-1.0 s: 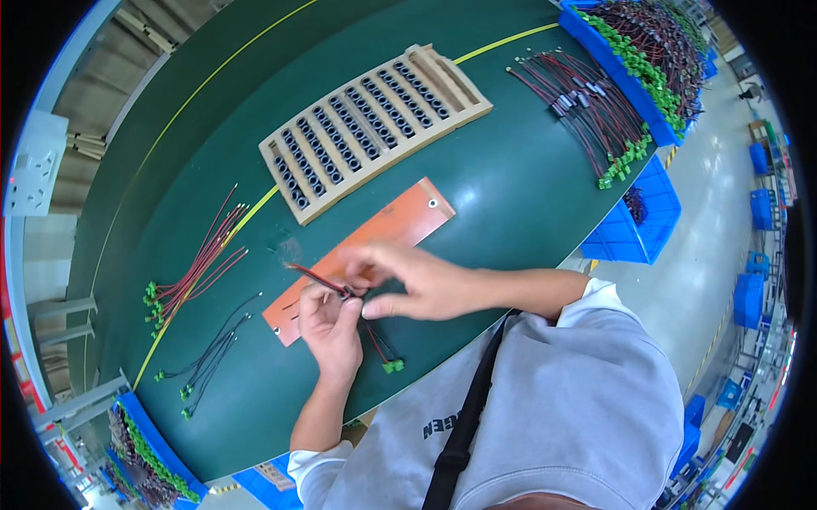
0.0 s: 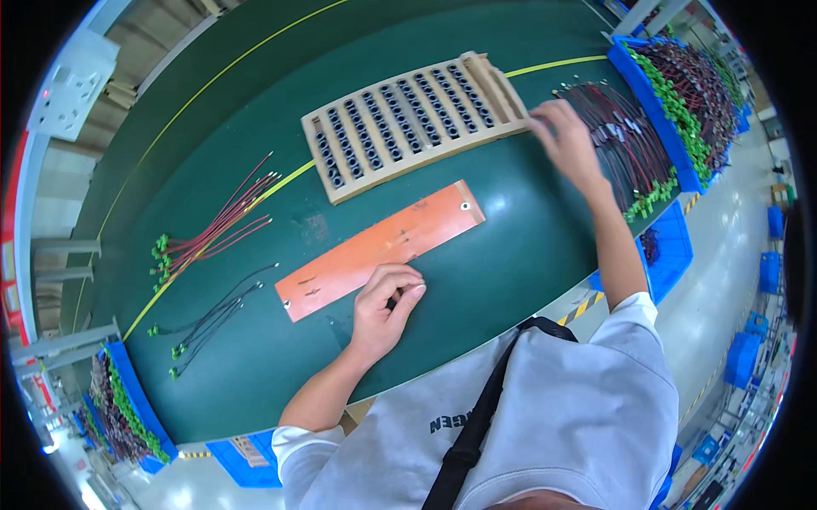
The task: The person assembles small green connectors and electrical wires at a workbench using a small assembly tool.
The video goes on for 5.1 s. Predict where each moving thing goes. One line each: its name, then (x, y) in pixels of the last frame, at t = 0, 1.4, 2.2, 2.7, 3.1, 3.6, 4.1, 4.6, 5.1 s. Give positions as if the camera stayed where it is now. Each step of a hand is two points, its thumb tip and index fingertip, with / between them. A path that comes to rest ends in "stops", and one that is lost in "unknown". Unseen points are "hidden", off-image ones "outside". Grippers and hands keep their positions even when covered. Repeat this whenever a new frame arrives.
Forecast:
red wire with green connector: hidden (199, 251) (206, 276) (161, 282) (357, 264) (365, 260) (373, 235) (404, 239) (381, 248)
black wire with green connector: hidden (200, 325) (200, 325) (167, 311) (349, 266) (354, 266) (372, 232) (409, 232) (385, 240)
black cylindrical ferrite core: hidden (511, 101) (534, 90) (526, 104) (422, 197) (411, 221) (451, 165) (370, 266) (356, 264)
left hand: (417, 288)/(417, 281) (176, 285)/(179, 270) (211, 277)/(212, 266) (161, 293)/(155, 284) (361, 270)/(359, 266) (367, 270)/(366, 267) (334, 275)/(338, 276) (343, 297)/(341, 286) (306, 303)/(305, 283)
right hand: (532, 123)/(539, 114) (518, 99)/(517, 97) (541, 92)/(538, 88) (537, 100)/(523, 91) (430, 186)/(410, 182) (424, 216)/(411, 204) (464, 149)/(435, 152) (379, 245)/(357, 255) (361, 250)/(344, 258)

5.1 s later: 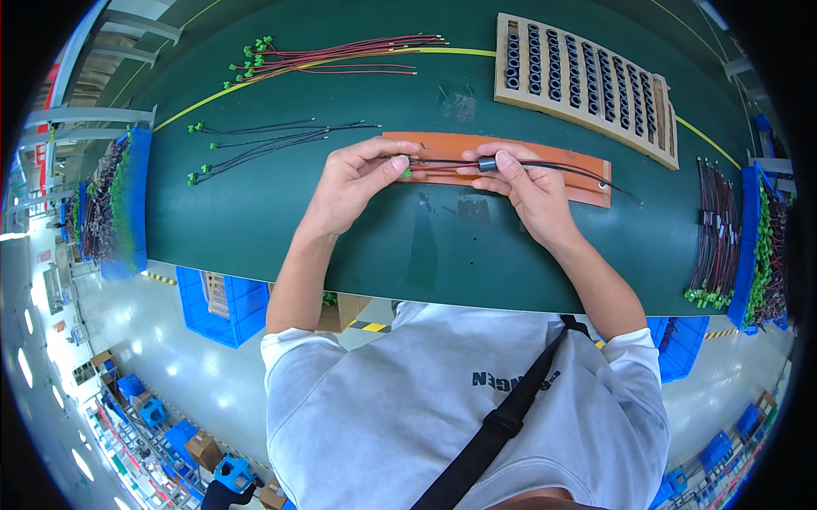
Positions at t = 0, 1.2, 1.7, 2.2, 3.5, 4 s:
red wire with green connector: (521, 164) (522, 158) (516, 156) (521, 158) (487, 140) (437, 140)
black wire with green connector: (521, 162) (521, 156) (515, 156) (520, 157) (486, 142) (438, 139)
left hand: (408, 170)/(418, 151) (411, 152)/(414, 126) (411, 174)/(408, 157) (416, 168)/(411, 136) (422, 153)/(442, 138) (372, 113)/(388, 86)
right hand: (504, 153)/(476, 152) (502, 151)/(481, 144) (500, 149)/(479, 142) (500, 151)/(482, 152) (469, 168)/(464, 170) (467, 178)/(474, 186)

